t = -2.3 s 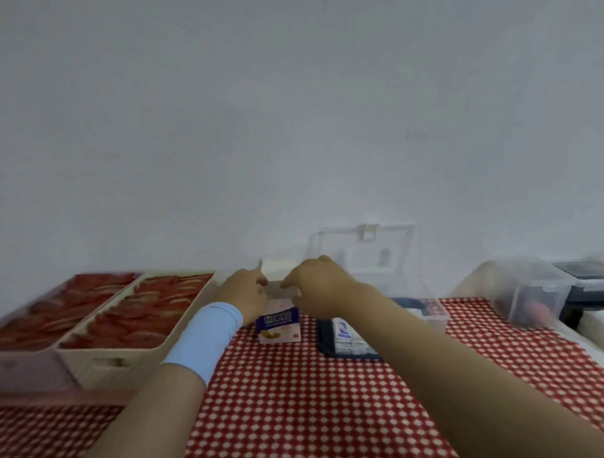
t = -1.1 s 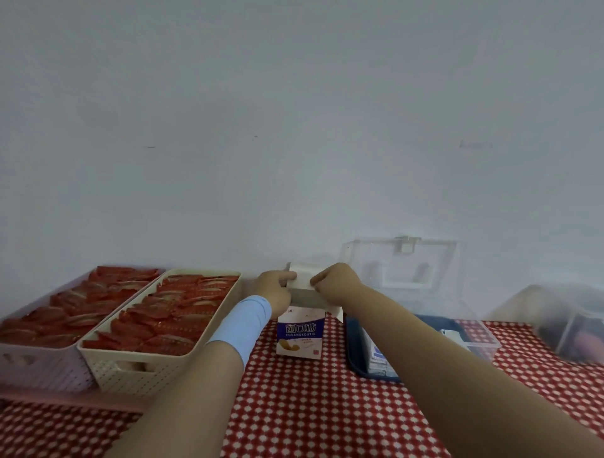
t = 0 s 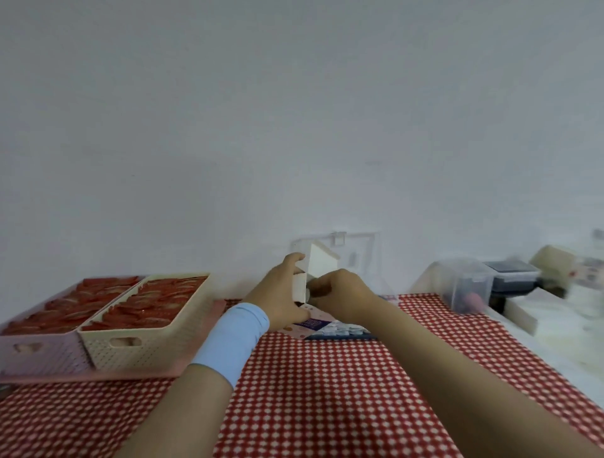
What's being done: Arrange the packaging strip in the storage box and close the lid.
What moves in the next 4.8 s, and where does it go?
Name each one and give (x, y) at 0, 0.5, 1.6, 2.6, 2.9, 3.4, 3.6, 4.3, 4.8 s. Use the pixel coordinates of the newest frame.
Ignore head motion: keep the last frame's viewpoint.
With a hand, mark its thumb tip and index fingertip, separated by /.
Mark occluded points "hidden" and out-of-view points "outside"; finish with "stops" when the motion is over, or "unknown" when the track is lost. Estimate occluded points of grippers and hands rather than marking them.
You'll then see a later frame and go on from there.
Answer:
blue and white cardboard box: (310, 297) (336, 316) (314, 307) (269, 318) (264, 325) stops
left hand: (310, 311)/(305, 251) (337, 323)/(354, 284) (326, 304)/(327, 260) (247, 310)/(253, 304) (246, 309)/(234, 282) (248, 292)/(255, 293) (251, 299)/(254, 293) (249, 315)/(250, 303) (247, 313)/(253, 302)
right hand: (310, 298)/(306, 299) (364, 315)/(355, 315) (343, 325)/(326, 320) (289, 304)/(287, 303) (280, 283)/(271, 291) (275, 299)/(281, 280) (280, 299)/(276, 287) (276, 303)/(273, 298) (269, 308)/(262, 299)

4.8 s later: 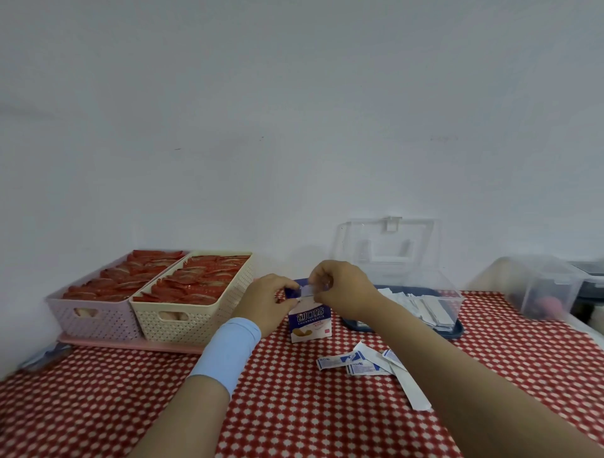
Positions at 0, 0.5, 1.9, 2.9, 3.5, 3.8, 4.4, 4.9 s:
bunch of white packaging strips: (377, 365) (377, 365) (394, 378) (389, 382) (387, 321) (378, 325) (389, 329) (384, 328)
left hand: (294, 298)/(300, 287) (315, 294)/(312, 287) (378, 370)/(379, 362) (364, 374)/(360, 346) (362, 317)/(351, 329) (376, 318)/(379, 319) (366, 317)/(364, 320) (386, 342)/(387, 327)
right hand: (318, 295)/(311, 285) (344, 297)/(330, 299) (399, 372)/(402, 361) (396, 400)/(392, 370) (394, 322)/(392, 334) (386, 327)/(381, 327) (394, 336)/(397, 335) (390, 336)/(392, 342)

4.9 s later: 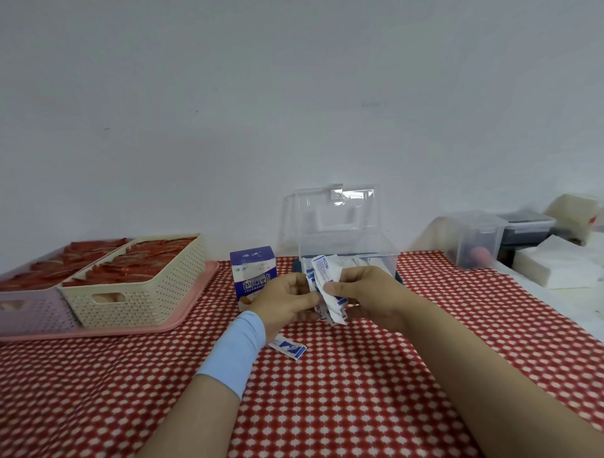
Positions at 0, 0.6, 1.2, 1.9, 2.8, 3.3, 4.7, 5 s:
bunch of white packaging strips: (327, 288) (331, 295) (341, 272) (321, 281) (321, 296) (319, 292) (378, 231) (379, 264)
single white and blue packaging strip: (288, 347) (289, 346) (308, 281) hidden hidden hidden hidden hidden
left hand: (322, 297)/(324, 283) (293, 342)/(296, 339) (309, 280)/(308, 278) (325, 281)/(335, 282) (317, 277)/(333, 280) (317, 280)/(331, 280) (347, 229)/(352, 240) (368, 253)/(354, 267)
right hand: (324, 289)/(327, 295) (328, 292)/(331, 299) (339, 270)/(335, 271) (324, 278)/(318, 294) (303, 331)/(321, 294) (306, 324)/(326, 301) (380, 215)/(378, 219) (381, 240)/(377, 245)

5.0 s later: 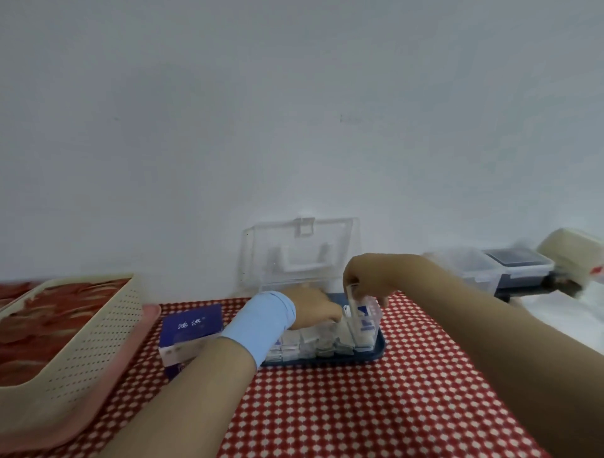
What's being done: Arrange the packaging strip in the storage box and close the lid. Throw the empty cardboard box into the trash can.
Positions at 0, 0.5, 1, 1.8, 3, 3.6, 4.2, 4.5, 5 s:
blue and white cardboard box: (190, 338) (190, 338) (190, 338) (190, 338) (190, 338) (190, 338) (195, 353) (196, 355) (326, 367)
clear plastic storage box lid: (302, 249) (302, 249) (302, 249) (305, 249) (315, 291) (308, 293) (316, 293) stops
left hand: (344, 319)/(326, 330) (341, 310)/(325, 320) (316, 329)/(321, 321) (291, 268)/(299, 274) (288, 325)/(291, 289) (292, 323)/(292, 289) (190, 343)/(185, 290) (191, 366)/(183, 325) (338, 386)/(325, 305)
right hand: (360, 291)/(354, 297) (355, 308)/(351, 296) (344, 288)/(328, 289) (362, 247)/(339, 249) (350, 328)/(333, 284) (309, 329)/(310, 286) (210, 342)/(196, 295) (202, 360)/(182, 309) (343, 405)/(331, 320)

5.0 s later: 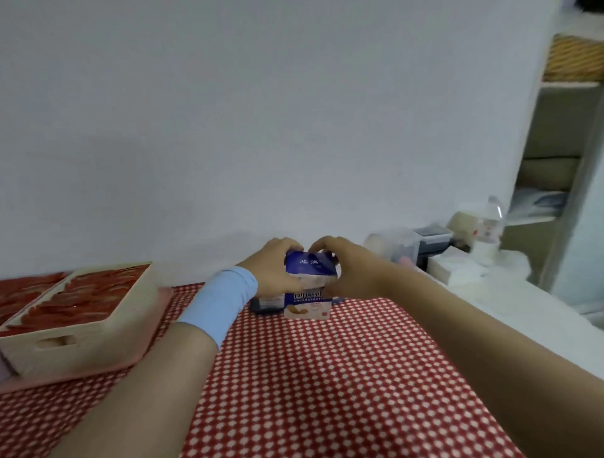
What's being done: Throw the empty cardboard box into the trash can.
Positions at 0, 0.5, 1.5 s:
blue and white cardboard box: (309, 284) outside outside
left hand: (316, 284)/(305, 249) outside outside
right hand: (320, 294)/(310, 252) outside outside

